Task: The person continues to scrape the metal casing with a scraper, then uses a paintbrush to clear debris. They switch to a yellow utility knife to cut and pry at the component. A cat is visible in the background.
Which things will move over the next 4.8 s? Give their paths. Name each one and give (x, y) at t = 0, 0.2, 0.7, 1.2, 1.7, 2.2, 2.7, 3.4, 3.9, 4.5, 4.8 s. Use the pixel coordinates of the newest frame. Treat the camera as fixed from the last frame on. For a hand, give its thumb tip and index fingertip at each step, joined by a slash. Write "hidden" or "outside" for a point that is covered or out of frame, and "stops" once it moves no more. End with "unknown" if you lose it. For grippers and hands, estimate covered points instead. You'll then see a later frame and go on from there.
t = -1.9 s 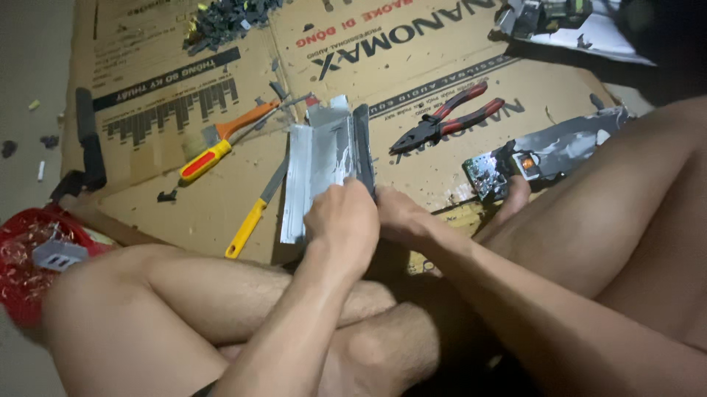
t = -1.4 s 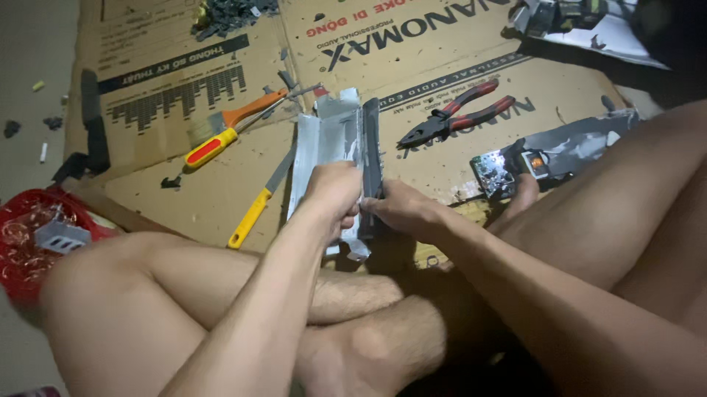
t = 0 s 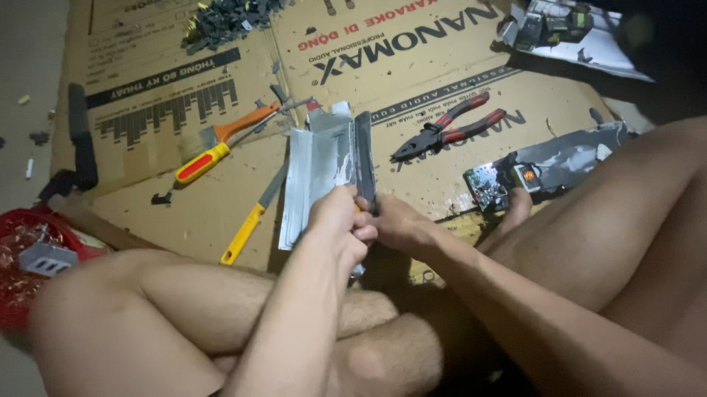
amber-handled screwdriver: (360, 202) (353, 173) hidden hidden hidden hidden hidden hidden hidden hidden hidden
left hand: (351, 189)/(360, 197) (346, 161)/(355, 170) (354, 177)/(362, 179) (355, 156)/(368, 158) (352, 161)/(368, 167) (348, 151)/(362, 158) (345, 186)/(360, 196) (313, 204)/(317, 193) (332, 171)/(340, 166) (323, 194)/(322, 179) (329, 187)/(327, 175)
right hand: (347, 224)/(352, 224) (345, 221)/(358, 227) (350, 220)/(352, 219) (354, 219)/(355, 216) (350, 220)/(348, 217) (354, 221)/(355, 224) (350, 208)/(351, 214) (349, 214)/(364, 209) (351, 210)/(363, 210) (348, 212)/(363, 212) (351, 209)/(365, 206)

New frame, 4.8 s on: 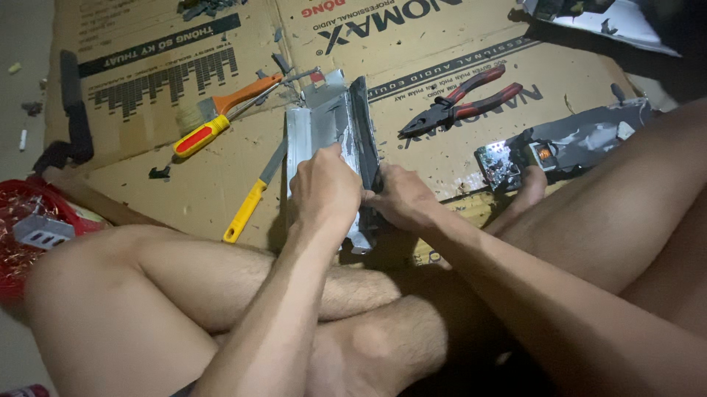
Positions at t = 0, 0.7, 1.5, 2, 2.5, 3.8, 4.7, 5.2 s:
silver metal casing with black edge: (335, 158) (335, 168) (338, 166) (337, 170) (340, 171) (359, 155) (340, 182) (340, 181)
yellow-handled knife: (258, 189) (258, 189) (258, 189) (258, 189) hidden (250, 157) (234, 172) (246, 176)
amber-handled screwdriver: hidden hidden hidden hidden (300, 90) hidden (190, 157) (190, 157)
left hand: (336, 164)/(334, 152) (298, 139)/(302, 141) (335, 145)/(342, 142) (332, 132)/(339, 132) (328, 126)/(328, 129) (257, 168)/(262, 160) (276, 142)/(265, 168) (288, 149)/(273, 171)
right hand: (358, 188)/(372, 185) (347, 197)/(358, 197) (356, 193)/(369, 192) (354, 192)/(368, 186) (353, 197)/(368, 196) (357, 182)/(406, 139) (338, 205)/(375, 149) (337, 202)/(374, 150)

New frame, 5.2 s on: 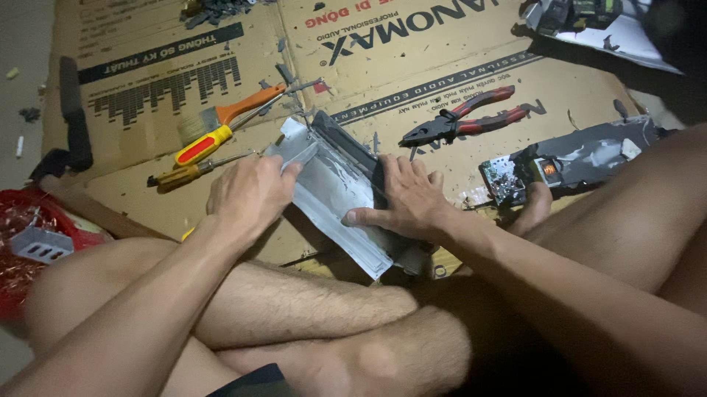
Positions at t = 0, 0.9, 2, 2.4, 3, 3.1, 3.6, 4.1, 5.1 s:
yellow-handled knife: (252, 190) (255, 186) (259, 193) (244, 180) (234, 173) (237, 174) (236, 176) (247, 191) (255, 194)
left hand: (292, 161)/(277, 182) (300, 158)/(285, 181) (312, 177)/(299, 193) (295, 152)/(285, 169) (295, 159)/(270, 174) (298, 161)/(273, 179) (291, 160)/(272, 178) (294, 166)/(284, 185) (310, 179)/(292, 193)

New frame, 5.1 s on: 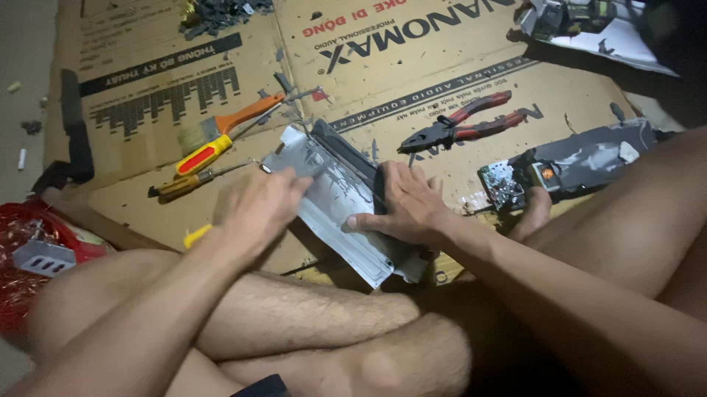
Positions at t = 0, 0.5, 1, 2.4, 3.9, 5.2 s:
yellow-handled knife: (255, 203) (241, 198) (250, 219) (243, 214) (264, 219) (263, 213)
left hand: (310, 187)/(292, 202) (285, 173)/(273, 191) (303, 192)/(283, 208) (292, 190)/(287, 202) (318, 200)/(304, 219) (315, 194)/(301, 215)

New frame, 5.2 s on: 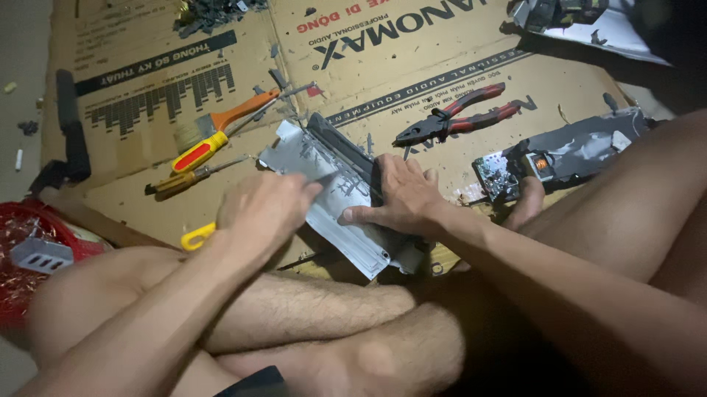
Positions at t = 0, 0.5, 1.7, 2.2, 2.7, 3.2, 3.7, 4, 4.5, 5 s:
yellow-handled knife: (260, 207) (243, 184) (245, 188) (247, 188) (237, 180) (249, 185) (239, 181) (244, 180) (241, 153) (247, 153)
left hand: (311, 188)/(297, 209) (291, 151)/(281, 173) (302, 184)/(286, 196) (292, 173)/(307, 164) (281, 166)/(305, 159) (283, 178)/(317, 170) (276, 157)/(294, 147) (284, 167)/(302, 168) (284, 142)/(285, 154) (290, 141)/(293, 156)

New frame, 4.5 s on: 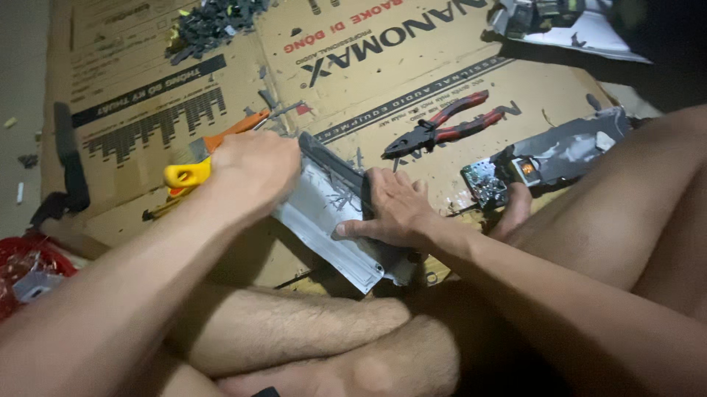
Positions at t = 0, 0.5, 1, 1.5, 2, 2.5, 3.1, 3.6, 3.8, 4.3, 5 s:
yellow-handled knife: (234, 174) (239, 174) (254, 198) (257, 219) (244, 216) (259, 220) (255, 228) (249, 218) (258, 234) (270, 227) (250, 214)
left hand: (276, 161)/(277, 172) (280, 160)/(285, 174) (302, 191)/(306, 207) (303, 205)/(304, 219) (279, 210)/(301, 199) (289, 212)/(313, 202) (284, 208)/(308, 208) (278, 193)/(298, 180) (285, 208)/(305, 194) (296, 207)/(320, 186) (274, 195)/(305, 184)
right hand: (335, 229)/(368, 185) (334, 228)/(369, 185) (334, 228)/(375, 181) (350, 248)/(395, 202) (372, 227)/(388, 191) (364, 225)/(387, 190) stops

